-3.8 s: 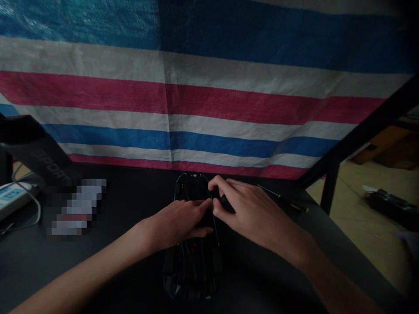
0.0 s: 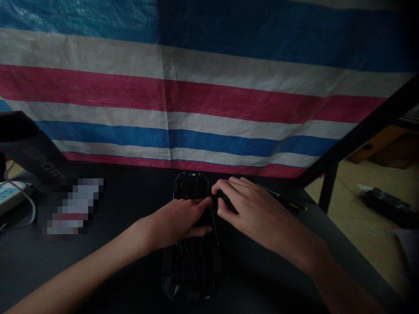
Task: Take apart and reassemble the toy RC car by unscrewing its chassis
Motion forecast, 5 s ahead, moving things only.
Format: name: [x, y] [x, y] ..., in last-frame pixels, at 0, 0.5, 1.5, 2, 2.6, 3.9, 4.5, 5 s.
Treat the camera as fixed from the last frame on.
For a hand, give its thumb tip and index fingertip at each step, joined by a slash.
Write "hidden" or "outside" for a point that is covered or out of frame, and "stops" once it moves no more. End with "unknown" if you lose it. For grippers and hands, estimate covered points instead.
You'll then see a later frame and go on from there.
right hand: [219, 199]/[217, 199] [215, 201]/[210, 203] [215, 196]/[213, 197] [217, 200]/[210, 198] [217, 202]/[210, 193] [217, 200]/[208, 193] [220, 203]/[213, 196] [224, 203]/[216, 203]

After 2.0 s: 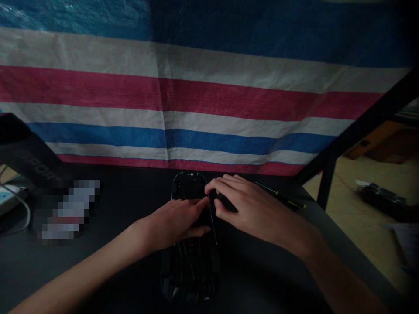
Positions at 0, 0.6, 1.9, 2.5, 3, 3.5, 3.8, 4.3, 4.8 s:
black-handled screwdriver: [214, 197] [215, 195] [216, 195] [217, 197] [219, 198] [220, 200] [238, 203] [222, 226] [221, 225]
left hand: [211, 232]/[209, 219] [210, 232]/[207, 219] [210, 231]/[208, 219] [211, 232]/[208, 219] [211, 231]/[212, 214] [211, 225]/[208, 212] [212, 227]/[212, 215] [213, 227]/[212, 216] [212, 223]/[207, 214]
right hand: [215, 201]/[209, 198] [216, 202]/[208, 194] [216, 201]/[207, 194] [219, 204]/[211, 197] [222, 204]/[214, 204] [229, 196]/[234, 194] [241, 197]/[236, 186] [215, 211]/[211, 208] [216, 211]/[210, 208]

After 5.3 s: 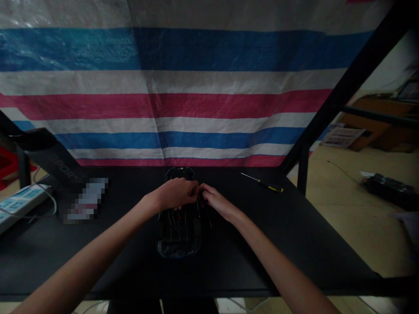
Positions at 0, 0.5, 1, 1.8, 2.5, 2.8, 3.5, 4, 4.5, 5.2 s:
black-handled screwdriver: [207, 208] [207, 208] [207, 208] [206, 207] [207, 207] [208, 205] [209, 193] [210, 192] [209, 187] [210, 196]
left hand: [194, 196]/[194, 197] [195, 196]/[193, 200] [193, 198]/[192, 202] [190, 199]/[192, 195] [193, 200]/[194, 199] [194, 197]/[195, 197] [175, 172]/[174, 165] [173, 186]/[171, 170] [169, 191]/[170, 169] [167, 191]/[168, 169]
right hand: [202, 197]/[198, 195] [202, 198]/[198, 195] [201, 198]/[197, 195] [203, 197]/[197, 194] [202, 196]/[198, 194] [204, 194]/[200, 191] [210, 186]/[208, 181] [209, 186]/[208, 182] [211, 179]/[212, 172] [204, 191]/[204, 185]

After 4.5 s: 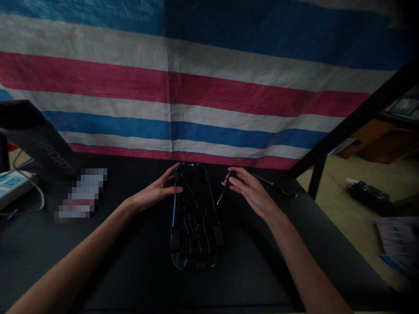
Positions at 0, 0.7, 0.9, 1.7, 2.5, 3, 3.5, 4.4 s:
black-handled screwdriver: [225, 187] [222, 196] [225, 191] [177, 179] stops
right hand: [230, 179]/[228, 171] [217, 190]/[216, 183] [223, 184]/[222, 178] [171, 181]/[174, 183] [167, 177]/[166, 176] [167, 180]/[165, 176] [170, 184]/[163, 174] [174, 180]/[168, 176]

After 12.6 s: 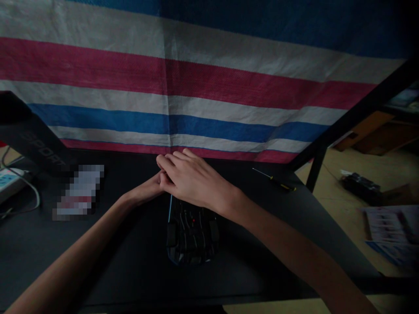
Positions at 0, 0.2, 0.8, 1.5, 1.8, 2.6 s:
black-handled screwdriver: hidden hidden [180, 179] [235, 191] [226, 187] [229, 196]
left hand: [179, 184]/[183, 172] [178, 186]/[183, 171] [178, 186]/[180, 159] stops
right hand: [158, 175]/[160, 168] [163, 173]/[164, 168] [180, 176]/[179, 175] [231, 178]/[225, 177] [223, 190]/[219, 185] [223, 188]/[222, 183]

